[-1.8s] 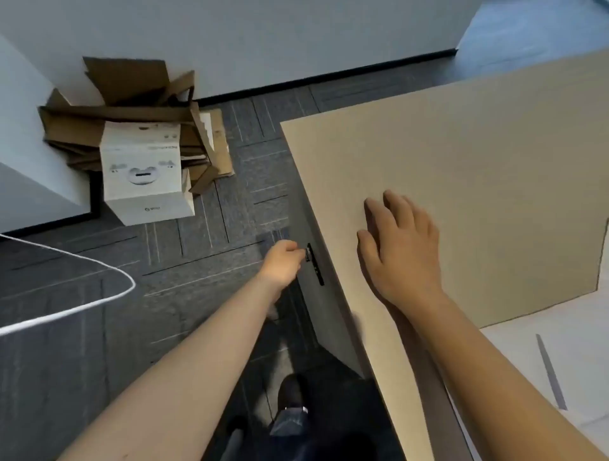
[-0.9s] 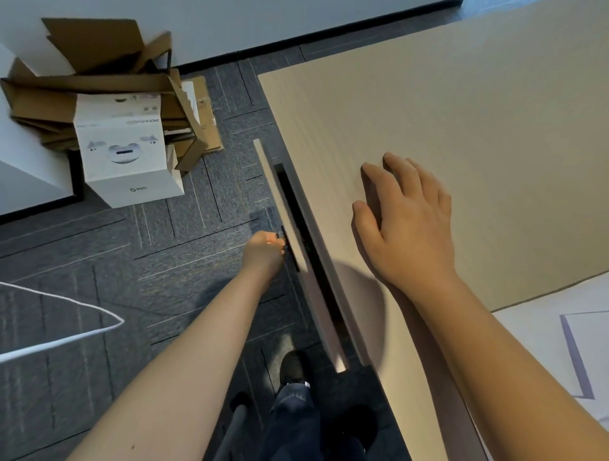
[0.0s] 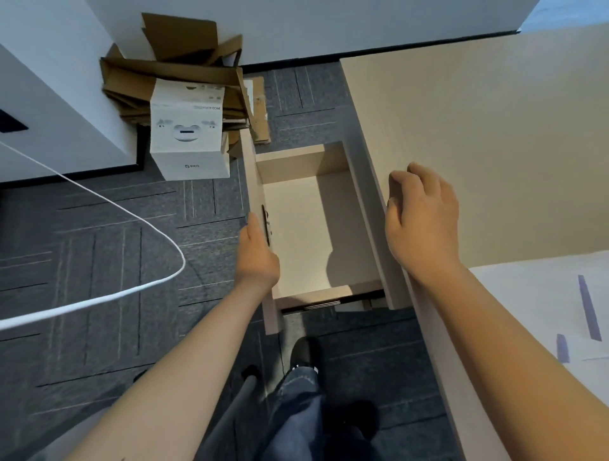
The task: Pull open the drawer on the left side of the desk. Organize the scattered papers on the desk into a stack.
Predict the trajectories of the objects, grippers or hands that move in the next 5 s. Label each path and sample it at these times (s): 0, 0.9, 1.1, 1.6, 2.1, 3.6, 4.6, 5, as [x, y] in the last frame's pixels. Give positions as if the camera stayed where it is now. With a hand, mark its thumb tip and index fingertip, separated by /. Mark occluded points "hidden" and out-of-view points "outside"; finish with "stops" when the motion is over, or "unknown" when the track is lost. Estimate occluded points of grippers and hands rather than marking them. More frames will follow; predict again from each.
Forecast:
light wooden drawer: [309, 233] [329, 266] stops
stack of white paper sheets: [566, 314] [566, 314] [585, 394] [566, 415] [574, 433] [594, 408] [590, 405] [589, 389]
left hand: [261, 253]/[249, 210] outside outside outside outside outside outside outside
right hand: [396, 201]/[395, 178] outside outside outside outside outside outside outside

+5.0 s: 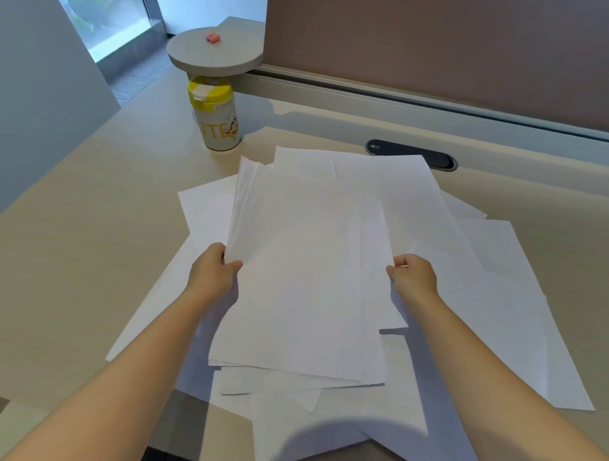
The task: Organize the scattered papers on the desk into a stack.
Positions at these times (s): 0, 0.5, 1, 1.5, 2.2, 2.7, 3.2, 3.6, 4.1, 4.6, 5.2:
stack of white paper sheets: [309, 276] [297, 253] [289, 260] [356, 272] [407, 317] [412, 311] [373, 270] [357, 243] [365, 251] [386, 295] [405, 308]
left hand: [236, 257]/[228, 266] [248, 249]/[234, 246] [232, 258]/[228, 245] [298, 270]/[301, 266] [345, 306]/[346, 296] [339, 302]/[345, 303] [300, 254]/[290, 254] [293, 232]/[295, 240] [301, 237]/[295, 240] [317, 268]/[310, 271] [347, 288]/[326, 271]
right hand: [395, 273]/[400, 275] [348, 254]/[355, 258] [345, 270]/[339, 257] [427, 294]/[418, 285] [490, 320]/[497, 306] [471, 302]/[471, 313] [490, 278]/[492, 283] [449, 233]/[462, 229] [454, 241]/[489, 245] [487, 283]/[514, 309] [463, 299]/[458, 284]

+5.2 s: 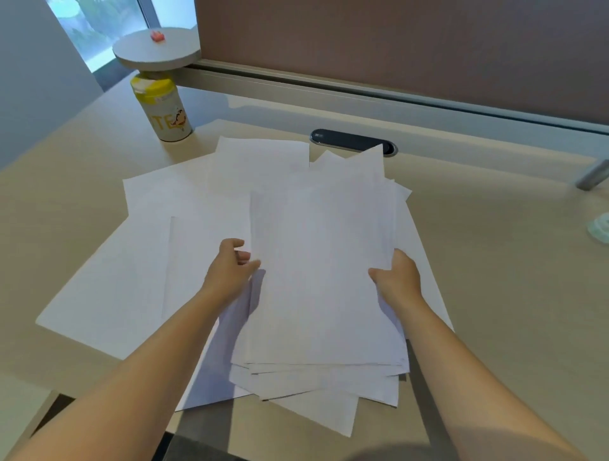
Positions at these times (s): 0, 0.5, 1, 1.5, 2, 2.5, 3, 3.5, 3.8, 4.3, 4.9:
stack of white paper sheets: [322, 280] [313, 283] [297, 276] [356, 273] [339, 279] [336, 282] [301, 281] [296, 285] [299, 260] [204, 238] [175, 243]
left hand: [258, 259]/[245, 245] [261, 247]/[227, 230] [244, 246]/[241, 243] [260, 269]/[223, 239] [271, 270]/[225, 240] [224, 264]/[218, 265] [278, 228]/[283, 240] [254, 265]/[232, 262] [248, 261]/[243, 262] [137, 224]/[132, 236] [114, 229]/[113, 233]
right hand: [371, 270]/[373, 258] [350, 263]/[374, 237] [339, 267]/[337, 264] [415, 256]/[417, 245] [392, 263]/[393, 252] [391, 266]/[395, 258] [359, 250]/[362, 255] [340, 264]/[340, 263] [347, 254]/[343, 230] [284, 220]/[292, 215] [278, 223]/[275, 226]

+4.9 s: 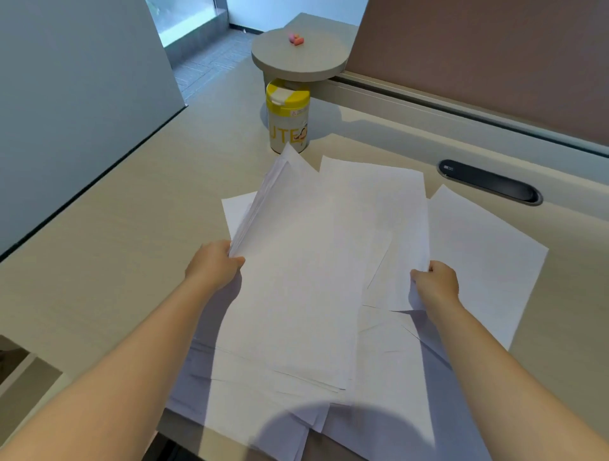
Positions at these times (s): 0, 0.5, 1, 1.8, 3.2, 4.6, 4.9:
stack of white paper sheets: [300, 280] [283, 243] [285, 260] [353, 257] [361, 298] [366, 253] [415, 113]
left hand: [238, 256]/[232, 257] [221, 237]/[219, 229] [233, 250]/[230, 240] [292, 237]/[290, 232] [300, 269]/[262, 260] [300, 252]/[297, 246] [320, 158]/[303, 145]
right hand: [417, 275]/[409, 276] [392, 267]/[391, 275] [351, 276]/[343, 265] [452, 309]/[480, 288] [435, 273]/[438, 281] [431, 245]/[430, 232] [515, 160]/[510, 149]

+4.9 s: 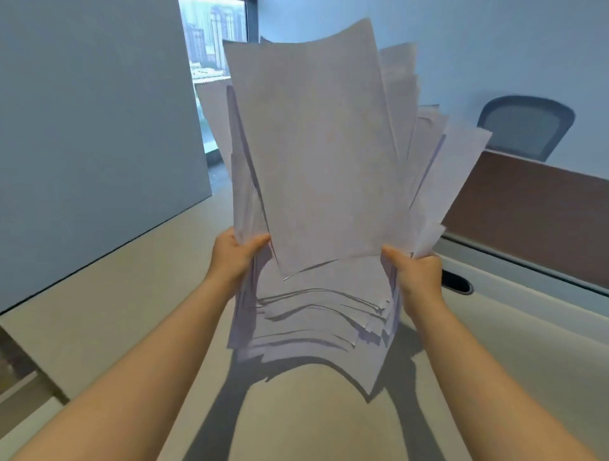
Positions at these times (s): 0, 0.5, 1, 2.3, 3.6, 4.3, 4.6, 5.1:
stack of white paper sheets: [324, 214] [328, 247] [326, 244] [305, 241] [292, 236] [297, 240] [300, 232] [307, 227]
left hand: [265, 233]/[259, 226] [281, 253]/[274, 239] [285, 245]/[276, 225] [273, 233]/[276, 213] [260, 176]/[261, 173] [263, 204]/[264, 191] [271, 208]/[270, 194] [280, 200]/[279, 182]
right hand: [383, 245]/[390, 240] [382, 266]/[388, 256] [376, 265]/[386, 247] [349, 252]/[348, 227] [348, 205]/[350, 180] [337, 233]/[342, 219] [330, 221]/[342, 208] [349, 205]/[358, 188]

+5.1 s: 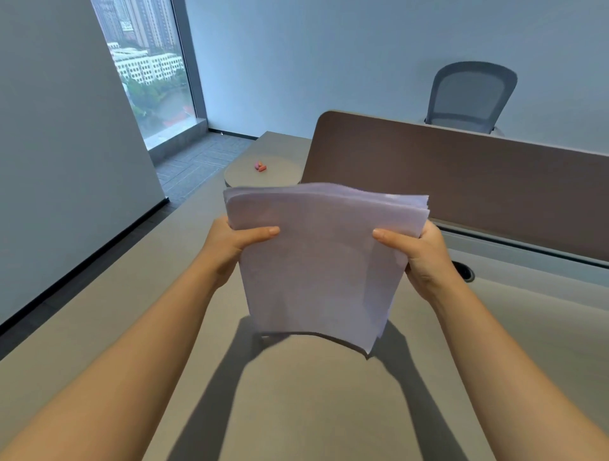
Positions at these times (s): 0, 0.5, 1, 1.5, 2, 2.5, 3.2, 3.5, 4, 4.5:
stack of white paper sheets: [322, 264] [321, 270] [322, 265] [317, 266] [306, 263] [306, 283] [294, 278] [280, 297] [291, 263] [278, 299]
left hand: [280, 233]/[275, 211] [279, 245]/[278, 227] [283, 253]/[279, 234] [287, 217]/[288, 204] [226, 256]/[221, 244] [243, 286]/[239, 264] [215, 255]/[221, 257] [230, 232]/[246, 238] [243, 274]/[236, 266] [241, 255]/[248, 256]
right hand: [369, 230]/[379, 210] [388, 226]/[387, 203] [386, 218]/[390, 209] [359, 234]/[353, 239] [376, 258]/[368, 248] [366, 291]/[364, 276] [363, 276]/[380, 258] [322, 275]/[319, 252] [334, 262]/[333, 255] [338, 269]/[330, 257]

